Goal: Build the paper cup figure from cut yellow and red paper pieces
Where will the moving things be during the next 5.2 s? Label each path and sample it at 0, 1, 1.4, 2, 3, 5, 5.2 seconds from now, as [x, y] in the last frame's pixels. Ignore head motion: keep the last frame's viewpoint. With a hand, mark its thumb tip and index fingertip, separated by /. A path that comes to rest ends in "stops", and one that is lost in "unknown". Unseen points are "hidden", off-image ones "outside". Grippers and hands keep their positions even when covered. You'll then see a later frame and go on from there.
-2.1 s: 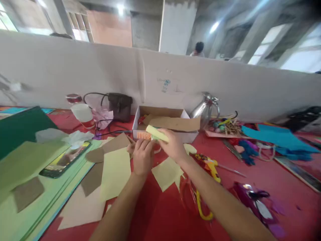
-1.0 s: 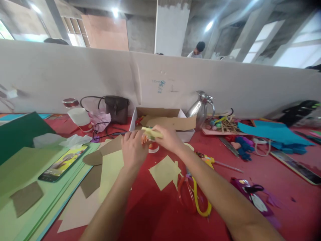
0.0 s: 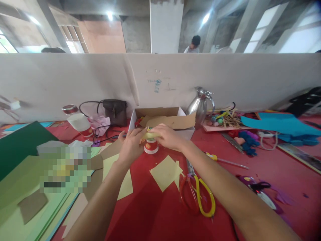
left hand: [142, 141]/[149, 129] [147, 140]/[147, 128] [147, 139]/[149, 130] [147, 137]/[149, 126] [138, 139]/[137, 120] unknown
right hand: [156, 137]/[148, 133] [157, 136]/[147, 131] [157, 135]/[148, 130] [158, 136]/[148, 127] [165, 136]/[160, 119] outside/[103, 221] [175, 209]/[170, 210]

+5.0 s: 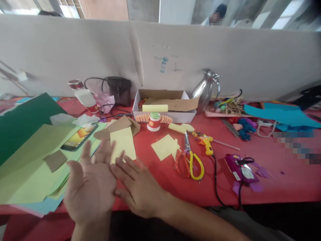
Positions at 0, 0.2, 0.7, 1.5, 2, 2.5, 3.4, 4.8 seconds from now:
scissors with red and yellow handles: [189, 156] [189, 156] [189, 154] [198, 164] [194, 165] [192, 163] stops
small yellow paper sheet: [165, 147] [165, 147] [166, 149] [154, 146] [151, 151] [161, 160] [160, 151] [151, 155]
right hand: [118, 193]/[113, 169] [169, 171]/[165, 172] [189, 166]/[190, 155] [201, 172]/[199, 156] [196, 168]/[191, 157] [171, 165]/[161, 163] [166, 152]/[171, 148] [155, 163]/[156, 160]

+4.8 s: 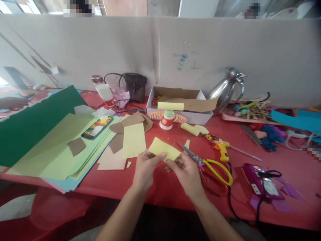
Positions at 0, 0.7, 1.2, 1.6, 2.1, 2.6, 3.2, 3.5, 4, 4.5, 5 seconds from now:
small yellow paper sheet: [165, 151] [158, 148] [166, 156] [165, 155] [164, 156] [163, 155] [162, 155] [164, 143] [162, 143] [164, 161] [156, 145]
left hand: [168, 153]/[165, 152] [161, 150]/[156, 153] [165, 154]/[166, 154] [162, 151]/[158, 154] [157, 151]/[158, 153] [156, 152]/[156, 155] [161, 155]/[160, 152] [163, 145]/[161, 143] [159, 143]/[156, 140] [165, 154]/[163, 150] [155, 147]/[149, 151]
right hand: [167, 159]/[168, 156] [172, 161]/[173, 167] [170, 161]/[174, 169] [172, 158]/[172, 162] [171, 161]/[171, 164] [171, 161]/[171, 162] [170, 160]/[169, 161] [174, 144]/[174, 145] [171, 146]/[171, 142] [172, 150]/[164, 147] [222, 182]/[205, 161]

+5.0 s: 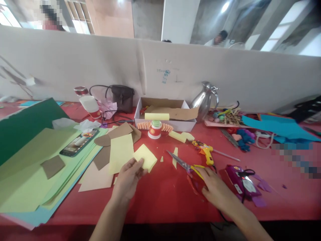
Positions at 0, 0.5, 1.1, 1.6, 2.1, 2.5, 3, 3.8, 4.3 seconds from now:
scissors with red and yellow handles: [192, 171] [186, 194] [182, 199] [179, 195] [180, 196] [178, 194] [176, 192] [187, 181] [193, 165]
small yellow paper sheet: [145, 158] [144, 158] [142, 158] [147, 162] [148, 163] [152, 167] [153, 168] [144, 165] [146, 161]
left hand: [144, 160]/[138, 165] [144, 160]/[137, 163] [144, 160]/[136, 165] [149, 165]/[146, 167] [150, 165]/[148, 168] [152, 170]/[148, 174] [153, 170]/[148, 173] [146, 167]/[146, 166] [146, 162]/[146, 160]
right hand: [210, 188]/[194, 168] [194, 208]/[182, 187] [203, 202]/[182, 213] [210, 194]/[173, 200] [200, 191]/[176, 201] [200, 184]/[170, 198] [194, 182]/[173, 201] [184, 179]/[181, 184] [181, 165]/[179, 155]

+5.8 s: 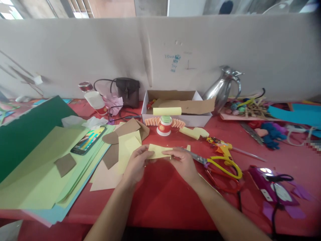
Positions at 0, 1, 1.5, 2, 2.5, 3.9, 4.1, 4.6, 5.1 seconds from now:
small yellow paper sheet: [160, 152] [161, 147] [162, 149] [162, 150] [165, 151] [163, 156] [162, 156] [163, 160] [163, 160]
left hand: [155, 151]/[151, 148] [155, 150]/[155, 150] [156, 148]/[151, 144] [158, 149]/[153, 143] [156, 147]/[158, 148] [156, 149]/[153, 149] [158, 152]/[156, 151] [161, 154]/[161, 153] [161, 153]/[159, 148]
right hand: [167, 156]/[162, 155] [167, 151]/[167, 153] [168, 150]/[169, 153] [166, 151]/[170, 148] [167, 151]/[167, 150] [170, 153]/[164, 152] stops

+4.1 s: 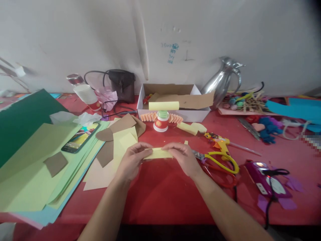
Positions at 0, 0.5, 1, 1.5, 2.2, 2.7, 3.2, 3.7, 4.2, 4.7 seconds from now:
small yellow paper sheet: [159, 153] [160, 157] [160, 158] [155, 147] [161, 147] [157, 146] [158, 149] [158, 151] [159, 150] [157, 151]
right hand: [168, 149]/[162, 150] [163, 150]/[161, 149] [163, 149]/[161, 150] [161, 155]/[158, 151] [163, 147]/[167, 150] [173, 143]/[173, 140] [164, 151]/[162, 151] [162, 151]/[163, 154] [164, 149]/[166, 153] [163, 150]/[166, 154]

